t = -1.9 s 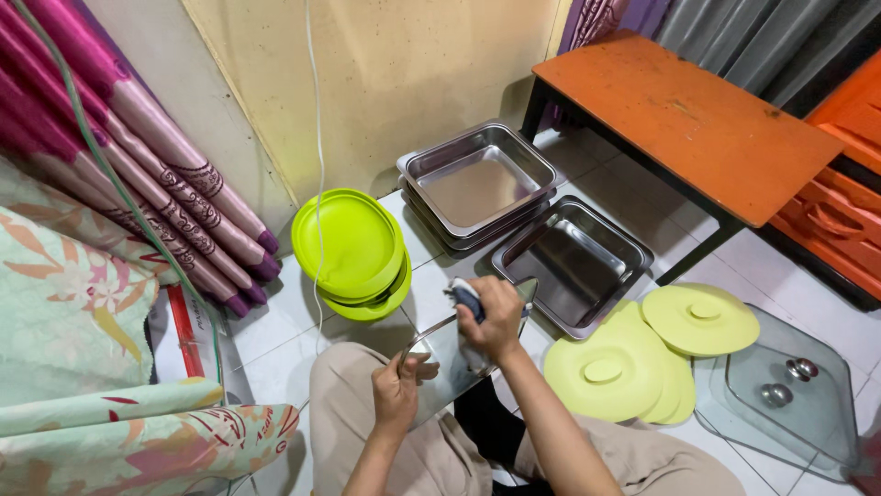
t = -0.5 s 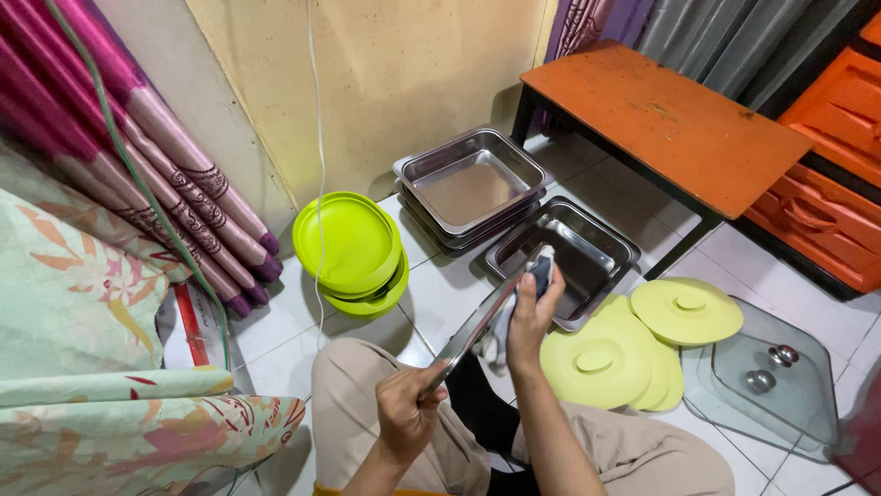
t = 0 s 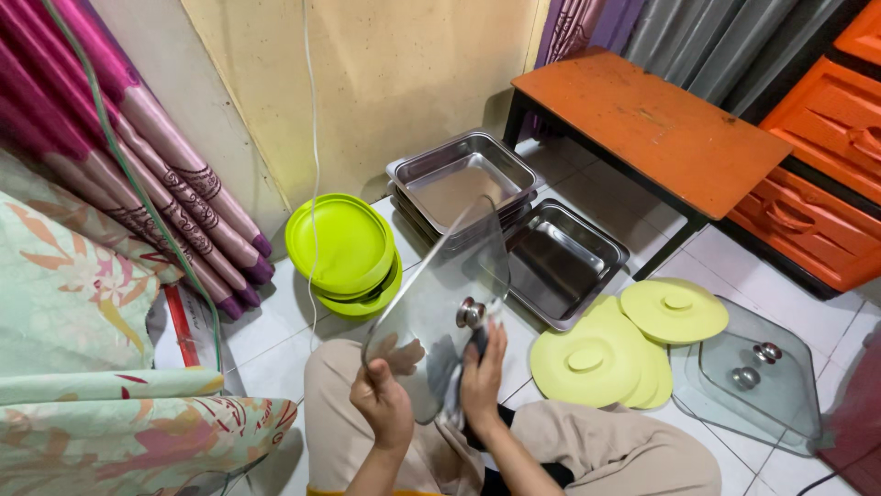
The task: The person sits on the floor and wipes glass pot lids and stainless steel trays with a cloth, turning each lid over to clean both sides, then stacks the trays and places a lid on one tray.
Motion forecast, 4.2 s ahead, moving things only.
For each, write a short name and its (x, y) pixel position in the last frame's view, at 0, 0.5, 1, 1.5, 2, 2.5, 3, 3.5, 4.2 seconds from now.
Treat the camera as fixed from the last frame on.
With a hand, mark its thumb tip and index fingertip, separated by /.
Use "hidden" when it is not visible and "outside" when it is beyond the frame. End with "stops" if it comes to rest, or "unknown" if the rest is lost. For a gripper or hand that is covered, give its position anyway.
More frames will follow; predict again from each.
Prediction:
rectangular glass lid with metal knob: (440, 306) (427, 319) (432, 309) (447, 312) (463, 347) (448, 392) (468, 387) (524, 296) (504, 328)
navy and white checked cloth: (471, 353) (506, 307) (496, 365) (507, 377) (573, 359) (560, 394) (575, 375) (586, 375) (572, 392)
left hand: (375, 361)/(394, 338) (332, 364)/(363, 342) (356, 350)/(374, 348) (364, 346)/(384, 345) (369, 355)/(387, 358) (365, 348)/(376, 361) (388, 320)/(388, 314) (493, 364)/(501, 352) (439, 363)/(447, 368)
right hand: (470, 338)/(492, 309) (499, 300)/(516, 279) (497, 346)/(506, 334) (506, 362)/(518, 348) (573, 344)/(583, 336) (540, 386)/(539, 359) (566, 363)/(569, 347) (604, 351)/(593, 351) (566, 372)/(564, 365)

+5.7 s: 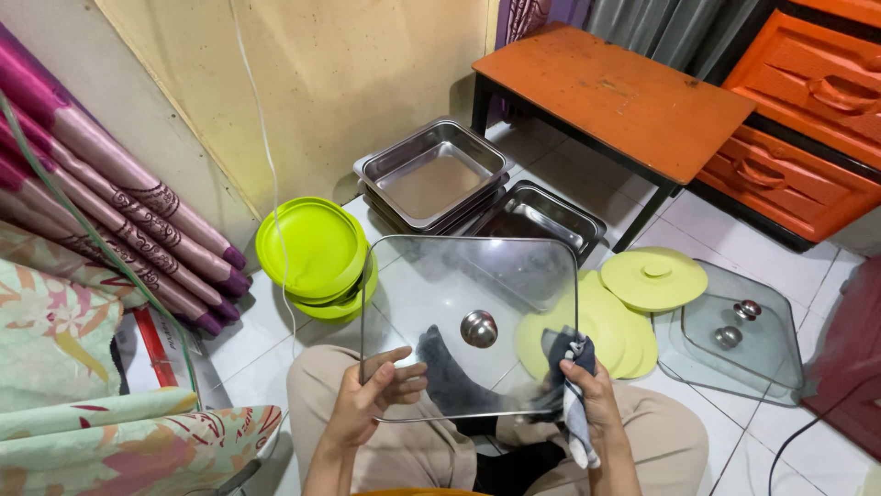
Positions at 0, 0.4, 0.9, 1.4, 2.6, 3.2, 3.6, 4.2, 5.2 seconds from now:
rectangular glass lid with metal knob: (472, 327) (477, 383) (463, 320) (475, 378) (483, 342) (419, 324) (441, 340) (566, 362) (457, 308)
navy and white checked cloth: (575, 379) (590, 371) (560, 365) (554, 371) (451, 298) (472, 371) (464, 347) (558, 393) (581, 340)
left hand: (388, 364)/(409, 352) (387, 387)/(409, 384) (422, 359)/(445, 356) (422, 396)/(427, 406) (448, 384)/(456, 396) (377, 362)/(411, 349) (398, 384)/(432, 373) (549, 471)/(536, 411) (363, 328)/(387, 314)
right hand: (565, 363)/(561, 350) (585, 349)/(578, 345) (567, 347)/(552, 344) (546, 349)/(548, 338) (440, 319)/(442, 259) (471, 395)/(469, 355) (450, 372)/(456, 343) (566, 337)/(553, 354) (575, 335)/(618, 330)

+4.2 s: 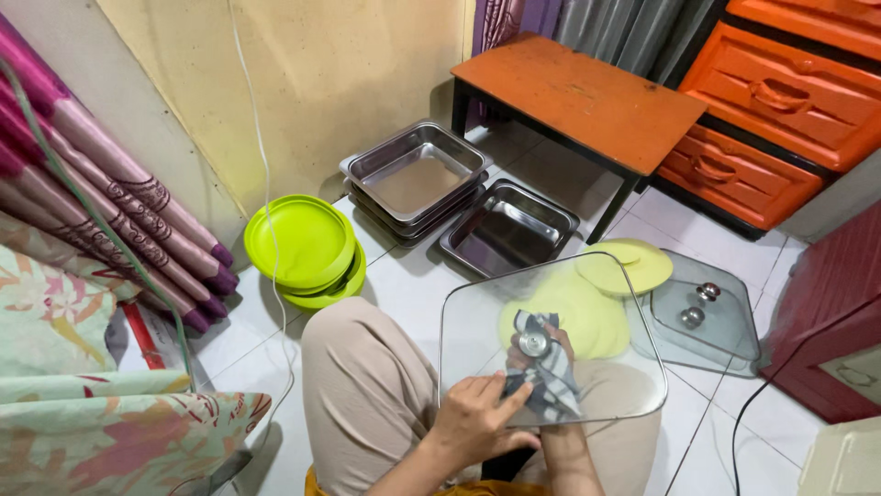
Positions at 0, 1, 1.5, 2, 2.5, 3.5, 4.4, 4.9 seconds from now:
rectangular glass lid with metal knob: (548, 342) (443, 299) (447, 309) (447, 324) (436, 333) (432, 337) (426, 327) (390, 304)
navy and white checked cloth: (541, 372) (566, 330) (395, 342) (388, 332) (403, 354) (408, 295) (405, 376) (471, 363)
left hand: (536, 442)/(521, 388) (353, 320)/(375, 308) (350, 333)/(390, 324) (365, 340)/(392, 353) (390, 343)/(397, 333) (398, 342)/(394, 327) (388, 327)/(390, 318) (342, 324)/(341, 308)
right hand: (546, 320)/(535, 336) (555, 320)/(594, 313) (392, 354)/(376, 324) (380, 349)/(371, 319) (400, 376)/(388, 343) (402, 298)/(398, 269) (404, 372)/(407, 339) (468, 350)/(466, 323)

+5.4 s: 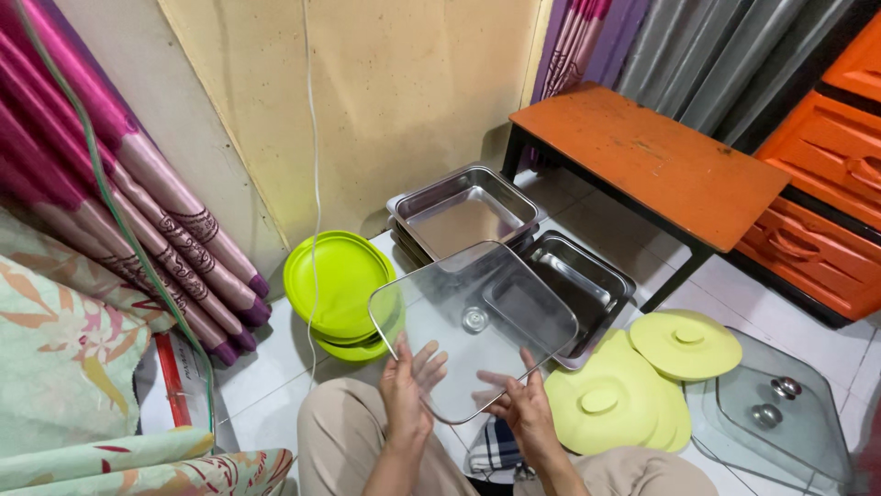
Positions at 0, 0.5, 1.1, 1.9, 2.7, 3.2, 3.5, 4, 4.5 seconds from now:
rectangular glass lid with metal knob: (474, 327) (484, 252) (475, 218) stops
left hand: (402, 346)/(408, 334) (433, 259)/(445, 252) (444, 269)/(412, 253) (445, 278)/(424, 242) (447, 273)/(427, 244) (447, 268)/(416, 242) stops
right hand: (515, 376)/(523, 350) (512, 289)/(521, 270) (495, 242)/(498, 229) (485, 248)/(499, 235) (483, 254)/(495, 239) stops

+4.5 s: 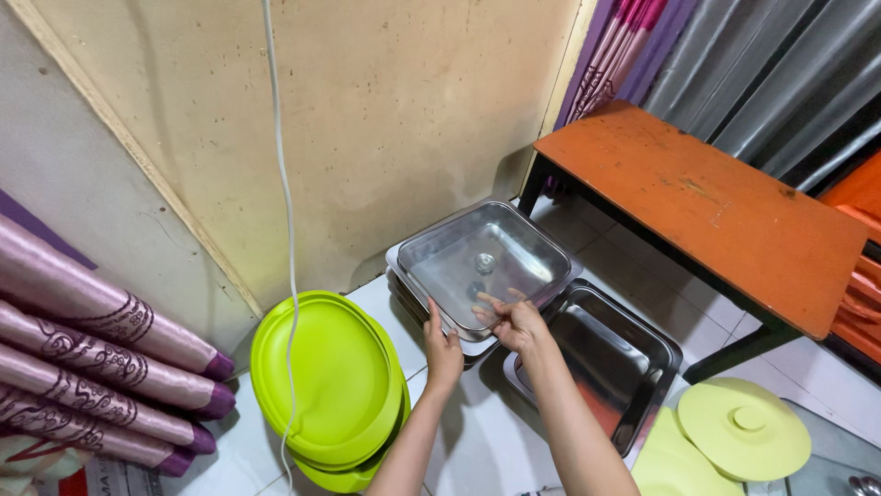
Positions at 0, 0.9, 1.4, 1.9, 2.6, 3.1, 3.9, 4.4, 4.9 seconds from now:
left hand: (453, 324)/(425, 285) (457, 319)/(428, 282) (455, 318)/(425, 285) (453, 319)/(437, 294) (454, 321)/(438, 296) (452, 322)/(436, 298) (400, 258)/(379, 243) (396, 257)/(385, 249) (392, 259)/(386, 244)
right hand: (493, 300)/(506, 282) (508, 297)/(500, 299) (510, 301)/(538, 288) (511, 300)/(537, 288) (499, 308)/(508, 296) (473, 257)/(493, 228) (554, 247)/(558, 232) (547, 244)/(562, 239) (556, 244)/(556, 247)

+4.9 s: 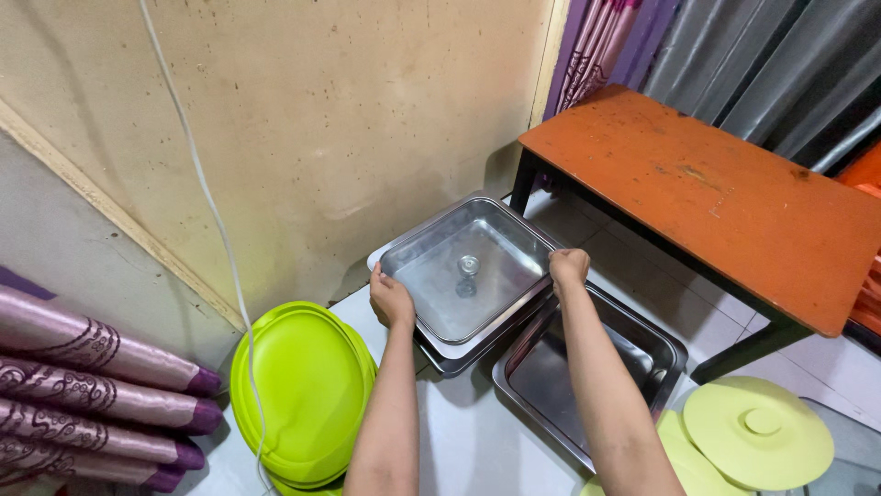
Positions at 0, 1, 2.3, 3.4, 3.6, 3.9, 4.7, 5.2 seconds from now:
stainless steel tray: (591, 375) (591, 375) (594, 369) (599, 391) (600, 390) (600, 388) outside outside
left hand: (379, 265)/(373, 250) (434, 299)/(403, 296) (526, 412)/(493, 372) (548, 434)/(509, 386) (556, 411)/(515, 389) (548, 431)/(521, 399) (451, 495)/(412, 444) outside/(338, 455)
right hand: (549, 242)/(550, 244) (550, 374)/(559, 358) (564, 441)/(562, 411) (568, 459)/(552, 404) (564, 445)/(555, 404) (570, 441)/(569, 436) outside outside/(529, 480)

